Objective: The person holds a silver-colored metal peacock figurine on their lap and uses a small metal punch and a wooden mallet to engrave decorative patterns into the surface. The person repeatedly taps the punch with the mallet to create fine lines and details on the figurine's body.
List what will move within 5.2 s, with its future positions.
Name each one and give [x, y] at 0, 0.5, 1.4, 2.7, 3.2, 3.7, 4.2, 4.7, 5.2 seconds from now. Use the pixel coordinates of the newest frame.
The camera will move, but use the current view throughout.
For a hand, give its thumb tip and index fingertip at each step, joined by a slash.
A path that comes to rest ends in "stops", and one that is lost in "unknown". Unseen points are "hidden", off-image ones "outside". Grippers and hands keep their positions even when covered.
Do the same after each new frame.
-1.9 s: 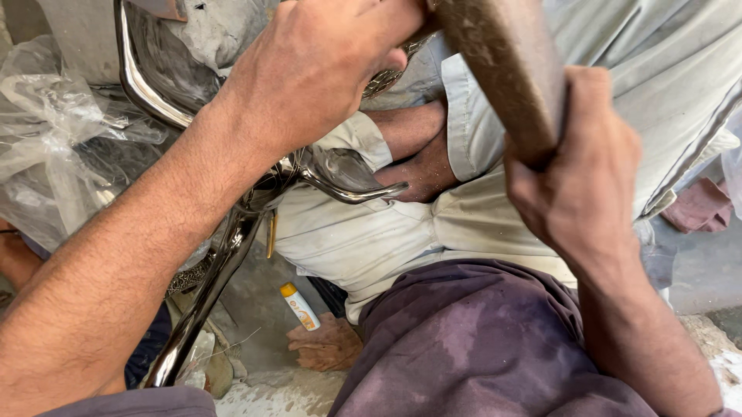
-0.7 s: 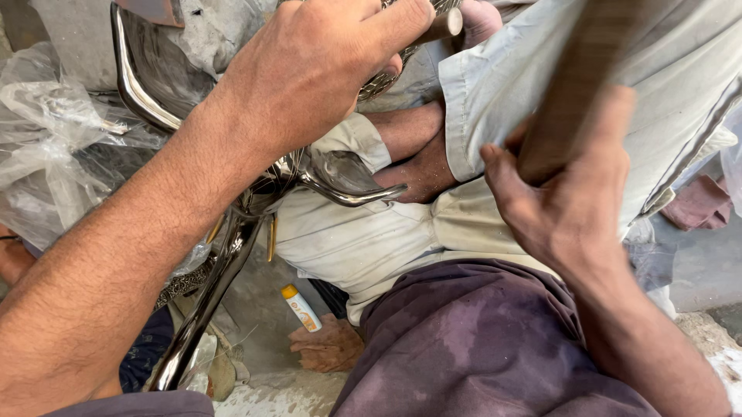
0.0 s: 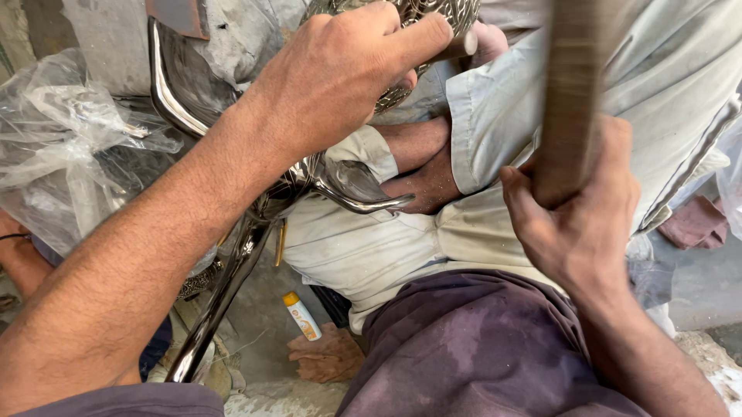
wooden mallet stick: [572, 98] [516, 57] [512, 56] [559, 59] [523, 67] [537, 86] [563, 100] [632, 115] [657, 142]
small metal punch: [458, 46] [384, 13] [431, 39] [432, 29] [436, 33] [455, 38] [472, 32] [488, 33] [491, 34]
left hand: [407, 71]/[437, 34] [413, 54]/[378, 16] [416, 72]/[419, 28] [412, 60]/[422, 15] [413, 65]/[417, 27] [417, 70]/[435, 25] [439, 58]/[489, 7] [434, 56]/[474, 25] [439, 62]/[474, 25]
right hand: [506, 170]/[562, 133] [521, 147]/[568, 101] [522, 148]/[570, 101] [529, 130]/[609, 67] [530, 145]/[580, 89] [545, 175]/[595, 89] [583, 181]/[659, 129] [588, 173]/[700, 92] [590, 198]/[642, 118]

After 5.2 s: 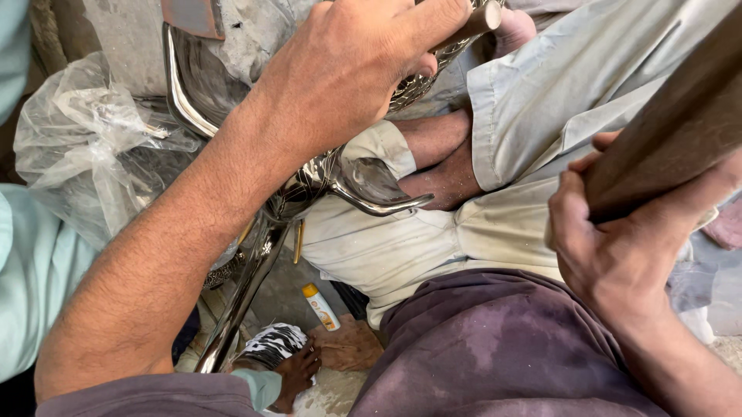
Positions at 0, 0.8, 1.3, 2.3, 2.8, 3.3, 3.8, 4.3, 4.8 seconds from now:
wooden mallet stick: [670, 127] [666, 125] [621, 111] [726, 87] [569, 38] [692, 42] [715, 56] [575, 34] [597, 39]
small metal punch: [473, 24] [462, 29] [459, 32] [402, 11] [414, 11] [405, 22] outside [423, 14] [427, 7]
left hand: [422, 58]/[453, 17] [403, 48]/[442, 19] [398, 53]/[428, 30] [400, 58]/outside [406, 52]/outside [416, 53]/[407, 4] [410, 50]/outside [421, 46]/outside [407, 43]/outside
right hand: [601, 190]/[649, 103] [596, 185]/[693, 112] [591, 203]/[675, 96] [642, 139]/[659, 51] [648, 123]/[659, 30] [661, 122]/[664, 42] [662, 114]/[669, 47] [660, 112]/[673, 60] [669, 117]/[686, 46]

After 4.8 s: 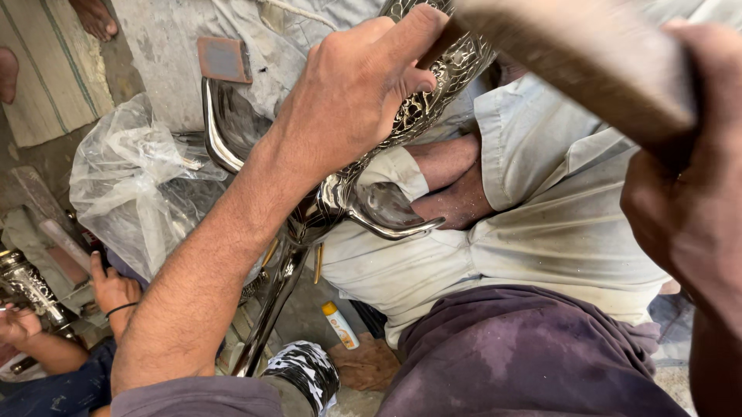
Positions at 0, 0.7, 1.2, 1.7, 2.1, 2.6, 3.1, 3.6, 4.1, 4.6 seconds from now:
wooden mallet stick: [591, 67] [589, 53] [634, 9] [565, 34] [609, 152] [465, 125] [444, 198] [489, 84] [639, 37] [636, 43]
small metal punch: [441, 44] [414, 31] [412, 30] [407, 46] [169, 313] outside outside outside outside [302, 151]
left hand: [424, 74]/[428, 31] [419, 59]/[394, 42] [415, 73]/[396, 18] [423, 75]/[401, 28] [239, 274]/[185, 251] outside/[279, 400] [302, 416]/[322, 396] outside/[270, 398] [267, 393]/[242, 389] [337, 156]/[291, 144]
right hand: [663, 133]/[669, 72] [664, 114]/[642, 51] [698, 81]/[679, 14] [700, 88]/[676, 26] [586, 222]/[650, 154] [478, 189]/[487, 122] [487, 194]/[449, 153] [542, 117]/[496, 67] [588, 142]/[648, 73] [593, 149]/[652, 78]

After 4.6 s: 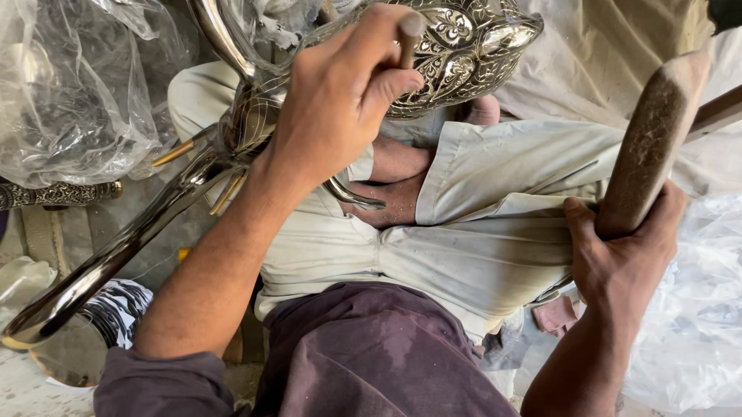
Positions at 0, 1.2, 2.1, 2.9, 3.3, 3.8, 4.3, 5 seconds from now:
wooden mallet stick: [649, 151] [573, 117] [521, 145] [583, 125] [558, 123] [597, 133] [553, 130] [562, 120]
small metal punch: [408, 42] [415, 44] [455, 58] [472, 65] [473, 65] [475, 68] [481, 74] [486, 54]
left hand: [429, 75]/[415, 24] [431, 73]/[419, 33] [449, 68]/[462, 44] [455, 82]/[472, 51] [456, 85]/[473, 54] [459, 85]/[480, 52] [462, 85]/[483, 59] [470, 82]/[497, 38]
right hand: [571, 206]/[639, 180] [569, 180]/[618, 133] [528, 213]/[573, 169] [577, 179]/[656, 136] [578, 182]/[651, 134] [589, 183]/[640, 137] [587, 192]/[612, 151] [570, 180]/[609, 132]

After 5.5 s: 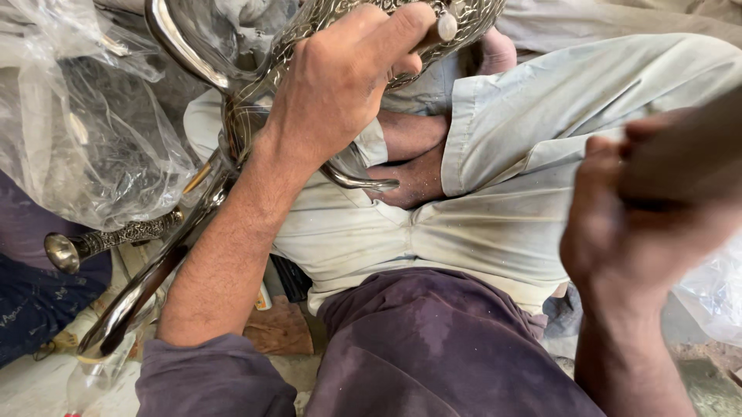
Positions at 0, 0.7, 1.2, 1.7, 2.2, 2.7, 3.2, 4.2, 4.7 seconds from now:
wooden mallet stick: [690, 156] [529, 97] [565, 108] [588, 122] [636, 131] [634, 130] [514, 112] [526, 117] [626, 120]
small metal punch: [438, 31] [459, 29] [465, 46] [462, 42] [464, 42] [468, 38] [466, 38] [477, 28] [446, 16]
left hand: [389, 56]/[415, 28] [421, 40]/[450, 11] [417, 46]/[441, 35] [411, 40]/[443, 31] [412, 39]/[441, 30] [418, 40]/[445, 30] [415, 37]/[449, 29] [425, 37]/[452, 9] [431, 45]/outside
right hand: [603, 163]/[626, 94] [499, 181]/[561, 121] [511, 166]/[597, 109] [516, 175]/[593, 130] [516, 182]/[605, 140] [517, 185]/[630, 145] [511, 198]/[597, 166] [518, 211]/[587, 140] [571, 197]/[620, 152]

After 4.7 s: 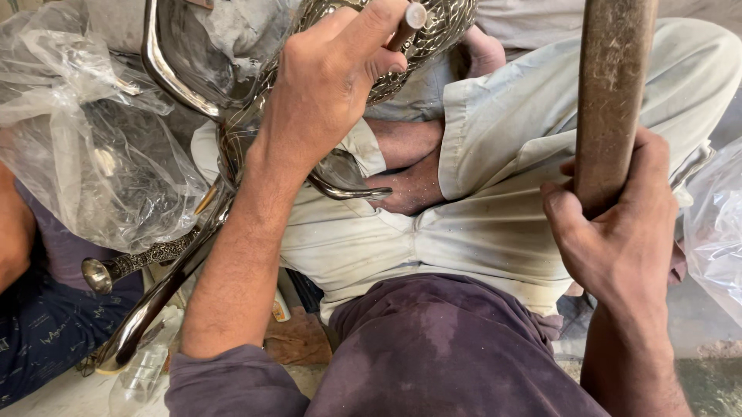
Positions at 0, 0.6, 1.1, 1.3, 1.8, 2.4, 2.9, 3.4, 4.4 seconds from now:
wooden mallet stick: [611, 104] [643, 108] [595, 102] [658, 97] [589, 98] [527, 81] [663, 89] [530, 72] [725, 69]
small metal punch: [407, 25] [443, 25] [438, 31] [438, 25] [443, 24] [423, 28] [429, 28] [422, 37] [412, 35]
left hand: [398, 53]/outside [387, 40]/[426, 12] [383, 39]/[425, 18] [377, 44]/[420, 22] [387, 45]/[417, 25] [395, 45]/[414, 22] [397, 49]/[411, 26] [405, 50]/[417, 24] [401, 55]/[408, 17]
right hand: [563, 187]/[609, 138] [553, 177]/[630, 120] [563, 176]/[609, 122] [574, 173]/[620, 128] [559, 166]/[642, 103] [584, 172]/[629, 109] [600, 163]/[722, 86] [601, 155]/[641, 104] [616, 122]/[706, 36]

